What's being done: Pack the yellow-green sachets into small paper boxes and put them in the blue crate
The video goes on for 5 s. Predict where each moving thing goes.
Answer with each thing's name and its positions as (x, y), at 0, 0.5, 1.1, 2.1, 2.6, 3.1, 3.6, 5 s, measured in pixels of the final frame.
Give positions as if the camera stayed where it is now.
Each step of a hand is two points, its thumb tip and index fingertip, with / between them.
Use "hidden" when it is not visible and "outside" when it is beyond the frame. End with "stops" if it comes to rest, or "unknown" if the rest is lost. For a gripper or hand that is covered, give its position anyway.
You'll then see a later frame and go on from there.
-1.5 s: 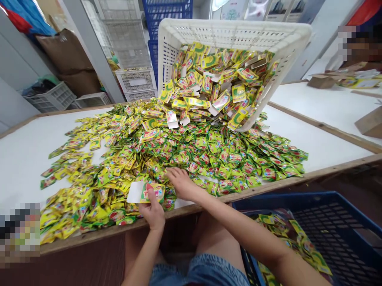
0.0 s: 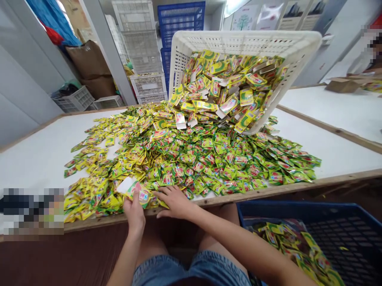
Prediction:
small yellow-green paper box: (137, 193) (173, 194) (179, 194) (185, 191) (190, 188) (189, 188) (187, 188) (186, 191)
yellow sachets: (161, 199) (188, 182) (192, 177) (198, 179) (188, 173) (185, 176) hidden hidden
left hand: (137, 188)/(137, 185) (172, 188)/(174, 184) (178, 188)/(179, 181) (184, 188)/(187, 183) (194, 189)/(193, 180) (192, 189)/(190, 179) (191, 188)/(188, 178) (184, 182)/(184, 180)
right hand: (156, 219)/(153, 193) (184, 180)/(182, 176) (196, 175)/(199, 176) (202, 177)/(201, 181) (191, 170)/(193, 174) (186, 177)/(188, 179) (184, 176)/(185, 176) (188, 181)/(187, 181)

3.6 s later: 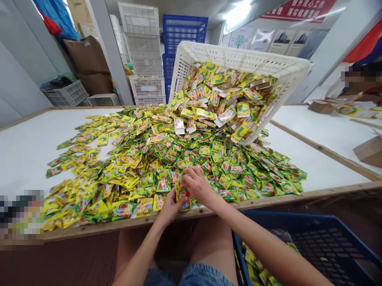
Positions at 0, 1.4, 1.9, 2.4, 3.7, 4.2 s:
small yellow-green paper box: (157, 138) (157, 138) (157, 138) (159, 137) (158, 212) (164, 204)
green sachets: hidden hidden hidden hidden (186, 194) (187, 186)
left hand: (188, 196)/(185, 185) (181, 189)/(182, 187) (181, 195)/(181, 187) (165, 140)/(152, 131) (165, 198)/(165, 190) (172, 195)/(173, 189)
right hand: (181, 183)/(182, 183) (186, 189)/(184, 188) (199, 193)/(194, 192) (261, 222)/(259, 216) (185, 192)/(183, 194) (186, 184)/(186, 178)

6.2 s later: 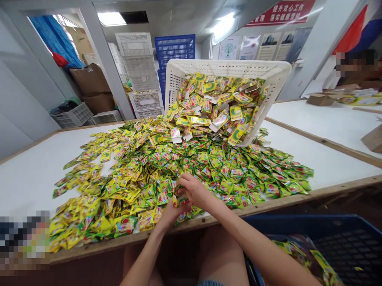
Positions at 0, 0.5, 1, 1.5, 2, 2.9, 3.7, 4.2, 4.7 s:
small yellow-green paper box: (176, 134) (176, 134) (176, 134) (176, 134) (176, 134) (176, 134) (176, 134) (176, 134) (163, 159)
left hand: (191, 204)/(189, 203) (187, 203)/(186, 197) (184, 202)/(182, 195) (183, 199)/(181, 192) (180, 204)/(178, 199) (177, 200)/(177, 199) (148, 180)/(143, 174) (158, 199)/(155, 190) (157, 206)/(150, 196)
right hand: (185, 187)/(177, 189) (177, 196)/(175, 195) (176, 196)/(176, 191) (180, 199)/(178, 193) (186, 197)/(183, 197) (180, 198)/(178, 198) unknown

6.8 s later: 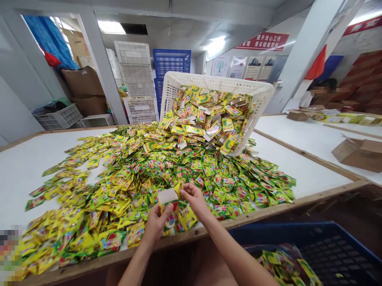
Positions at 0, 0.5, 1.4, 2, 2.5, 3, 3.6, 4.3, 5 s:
small yellow-green paper box: (169, 207) (172, 210) (172, 213) (171, 212) (172, 215) (175, 215) (174, 215) (173, 218) (171, 220)
yellow sachets: (180, 189) (191, 192) (171, 199) (169, 199) hidden hidden hidden hidden hidden
left hand: (173, 206)/(173, 203) (175, 208)/(176, 202) (181, 215)/(179, 209) (179, 214)/(178, 208) (177, 213)/(175, 205) (174, 211)/(169, 203) (174, 211)/(171, 209) (168, 211)/(165, 201) (168, 209)/(169, 205)
right hand: (180, 191)/(181, 189) (189, 190)/(189, 190) (173, 204)/(170, 201) (169, 206)/(173, 205) (174, 213)/(173, 211) (181, 209)/(180, 203) (180, 208)/(177, 208) (179, 207)/(175, 202) (175, 208)/(173, 207)

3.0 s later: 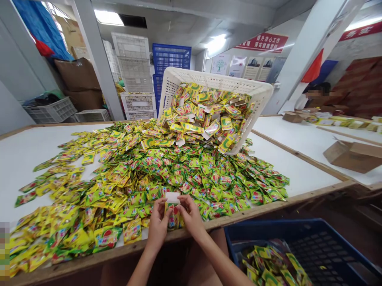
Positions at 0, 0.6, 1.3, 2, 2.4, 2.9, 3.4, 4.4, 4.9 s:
small yellow-green paper box: (173, 212) (172, 212) (170, 214) (170, 216) (170, 215) (169, 217) (171, 215) (274, 244) hidden
left hand: (171, 207)/(166, 200) (172, 208)/(168, 206) (166, 208)/(162, 198) (165, 206)/(166, 202) (165, 203)/(167, 202) (165, 205)/(168, 205) (166, 208)/(169, 206) (170, 221)/(170, 209) (184, 245)/(197, 226)
right hand: (179, 205)/(177, 200) (177, 205)/(174, 205) (176, 204)/(173, 199) (173, 205)/(170, 203) (172, 202)/(168, 203) (172, 205)/(171, 206) (173, 204)/(172, 206) (271, 241)/(269, 234) (216, 151)/(219, 148)

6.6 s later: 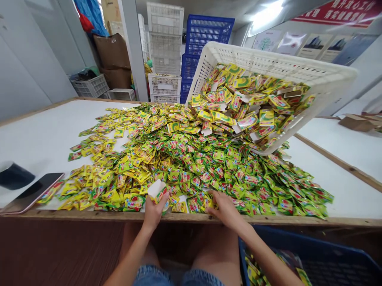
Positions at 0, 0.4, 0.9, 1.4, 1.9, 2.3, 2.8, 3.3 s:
small yellow-green paper box: (158, 193) (161, 193) (162, 193) (165, 193) (190, 197) (188, 197) (192, 197) (187, 195)
yellow sachets: (208, 203) (205, 203) (194, 201) (197, 200) (200, 182) (199, 188) (193, 180) (185, 184)
left hand: (169, 194)/(167, 189) (171, 194)/(168, 188) (171, 195)/(169, 189) (173, 195)/(170, 189) (196, 199)/(194, 192) (193, 197)/(192, 191) (199, 196)/(197, 194) (196, 197)/(196, 194)
right hand: (209, 207)/(208, 194) (205, 199)/(206, 194) (195, 198)/(193, 194) (199, 205)/(199, 199) (199, 189)/(201, 179) (197, 189)/(198, 189) (199, 179)/(195, 178) (191, 187)/(188, 185)

